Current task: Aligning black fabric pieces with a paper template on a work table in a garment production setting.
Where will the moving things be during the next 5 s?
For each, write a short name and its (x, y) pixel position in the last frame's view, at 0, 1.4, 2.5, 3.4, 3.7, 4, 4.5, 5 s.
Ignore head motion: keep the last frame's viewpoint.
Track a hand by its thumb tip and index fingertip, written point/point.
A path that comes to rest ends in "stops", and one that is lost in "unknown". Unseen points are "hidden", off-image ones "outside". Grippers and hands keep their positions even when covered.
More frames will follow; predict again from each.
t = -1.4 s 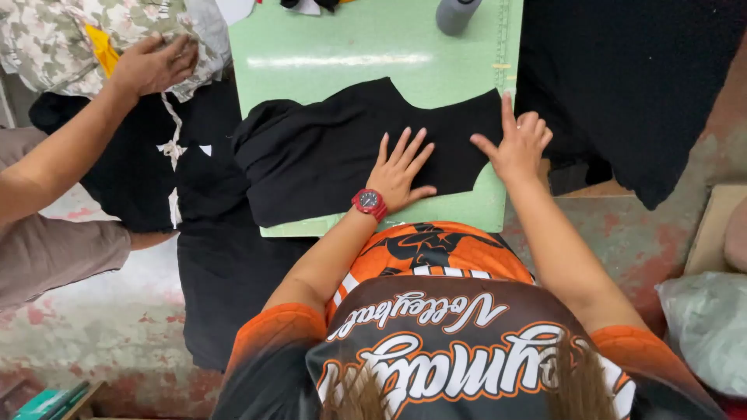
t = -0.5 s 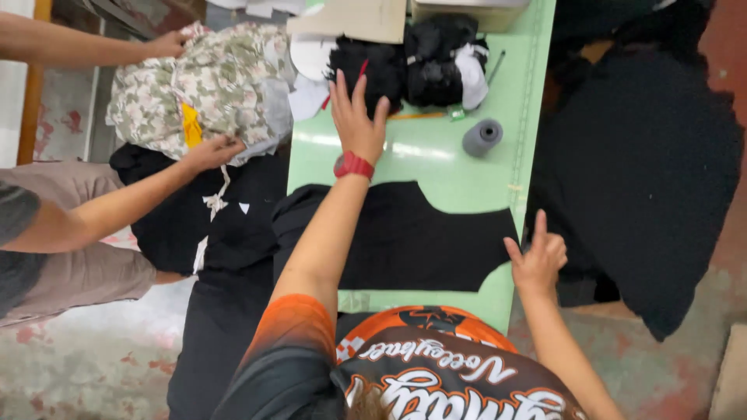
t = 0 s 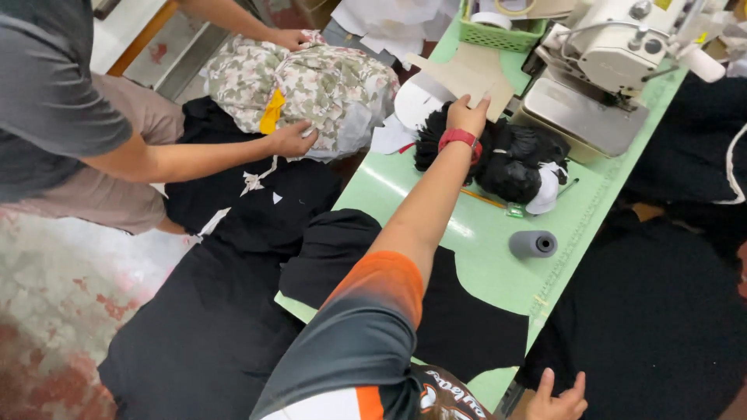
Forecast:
beige paper template: (469, 76) (460, 332) (463, 334) (463, 326) (464, 326) (464, 324) (462, 325) (457, 326)
small white chalk: hidden hidden hidden (451, 353) (423, 354) (413, 347) (439, 364) (465, 381)
left hand: (487, 96)/(468, 97) (407, 343)/(421, 318) stops
right hand: (549, 370)/(585, 374) (507, 343)/(514, 345) (458, 374)/(466, 370) (448, 362)/(442, 347) (420, 356)/(424, 349) (414, 354)/(413, 346) (402, 353)/(405, 352) (467, 388)/(469, 381)

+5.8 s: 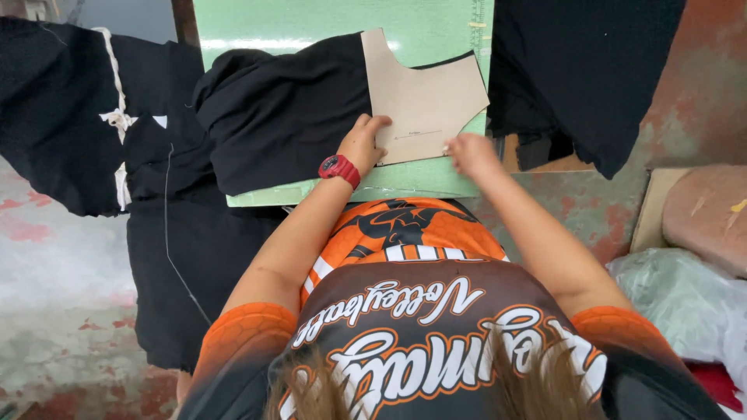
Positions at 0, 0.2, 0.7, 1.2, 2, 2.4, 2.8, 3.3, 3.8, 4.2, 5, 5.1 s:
black fabric piece: (298, 111) (298, 111) (298, 111) (298, 111) (298, 111) (298, 111) (348, 124) (332, 152) (296, 229) (383, 156) (346, 121) (351, 129)
beige paper template: (420, 105) (420, 105) (417, 108) (421, 104) outside outside stops
gray thread cone: hidden hidden outside (407, 163) outside outside outside stops
small white chalk: (447, 146) (481, 87) hidden hidden hidden hidden hidden hidden (611, 104) hidden hidden hidden
left hand: (384, 152)/(389, 122) (387, 156)/(389, 125) (378, 155)/(381, 135) (384, 142)/(385, 140) outside outside (306, 78)/(302, 81) (277, 113)/(274, 104) outside (250, 205)/(246, 177) (84, 128)/(47, 183) (157, 179)/(115, 219)
right hand: (451, 143)/(452, 153) (482, 85)/(484, 79) outside (409, 180)/(411, 153) outside outside (388, 36)/(382, 29) (332, 107)/(328, 109) (627, 150)/(613, 143) (672, 128)/(616, 95) (634, 176)/(641, 128) (589, 199)/(586, 164)

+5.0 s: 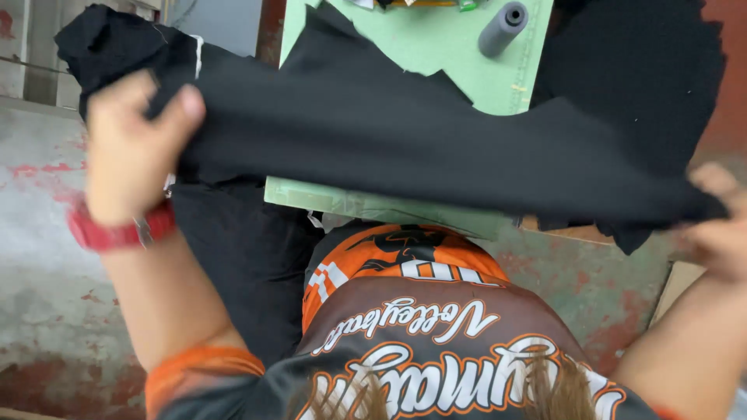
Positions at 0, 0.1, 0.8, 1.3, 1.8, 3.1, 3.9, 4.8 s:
black fabric piece: (397, 134) (397, 146) (386, 140) (374, 146) (374, 146) (391, 155) outside (666, 135)
small white chalk: hidden hidden (451, 138) (402, 115) (407, 117) hidden hidden hidden
left hand: (198, 91)/(157, 127) (229, 150)/(188, 173) (363, 152)/(352, 116) (368, 145)/(347, 99) (367, 145)/(347, 98) (293, 226)/(277, 213) outside (484, 144)/(495, 140)
right hand: (651, 241)/(662, 197) (605, 257)/(606, 223) (448, 145)/(451, 131) (409, 116)/(405, 116) (408, 116)/(414, 124) (489, 236)/(505, 247) outside (601, 238)/(619, 231)

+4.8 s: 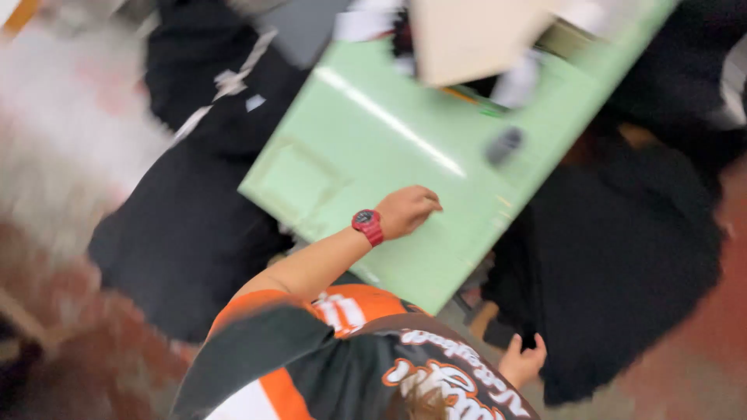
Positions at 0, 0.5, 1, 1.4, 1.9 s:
black fabric piece: (181, 251) (181, 251) (174, 250) (198, 247) (184, 245)
left hand: (423, 207)/(434, 207) (215, 208)/(202, 210) (223, 193)/(216, 186) (101, 317)/(107, 310) (127, 338)/(123, 330)
right hand: (520, 335)/(540, 335) (392, 195)/(390, 186) (235, 210)/(228, 211) (219, 206)/(217, 205) (206, 198)/(202, 198)

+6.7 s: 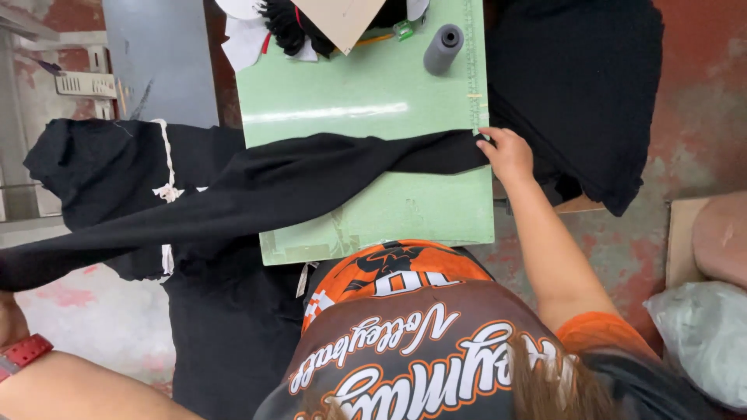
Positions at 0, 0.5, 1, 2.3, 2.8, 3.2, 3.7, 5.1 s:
beige paper template: (341, 18) (341, 18) (341, 18) (341, 18) (341, 18) (341, 18) (353, 30) (436, 172)
black fabric piece: (274, 187) (259, 163) (273, 138) (370, 183) (385, 185) (383, 185) (329, 176) (329, 176)
right hand: (479, 142)/(479, 130) (491, 93)/(490, 86) (545, 152)/(543, 151) (492, 148)/(499, 151) (488, 151)/(501, 152) (485, 147)/(504, 141) (509, 125)/(499, 120) (484, 175)/(496, 171)

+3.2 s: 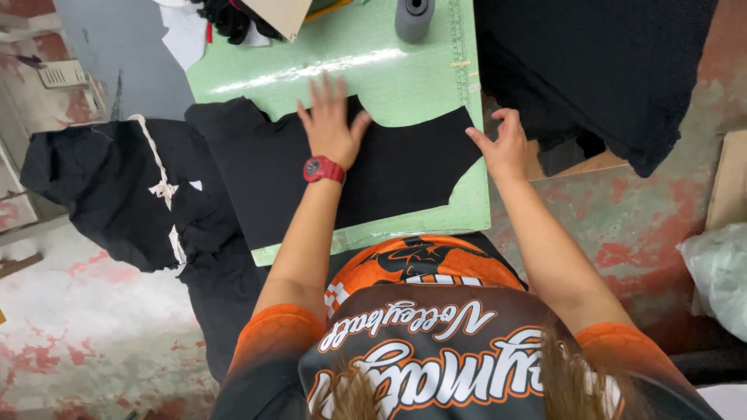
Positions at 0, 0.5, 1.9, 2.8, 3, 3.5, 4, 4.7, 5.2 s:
beige paper template: (282, 14) (282, 29) (421, 160) stops
black fabric piece: (368, 173) (303, 178) stops
small white chalk: hidden (259, 91) hidden (461, 202) (457, 202) (454, 206) (459, 196) hidden hidden
left hand: (370, 111)/(343, 75) (277, 77)/(265, 78) (389, 209)/(380, 201) stops
right hand: (470, 129)/(495, 118) (491, 110)/(480, 104) (476, 154)/(492, 148) (464, 206)/(465, 201) (458, 206)/(458, 199) (458, 207)/(457, 204) (463, 196)/(466, 192) (397, 221)/(397, 217) (442, 205)/(448, 201)

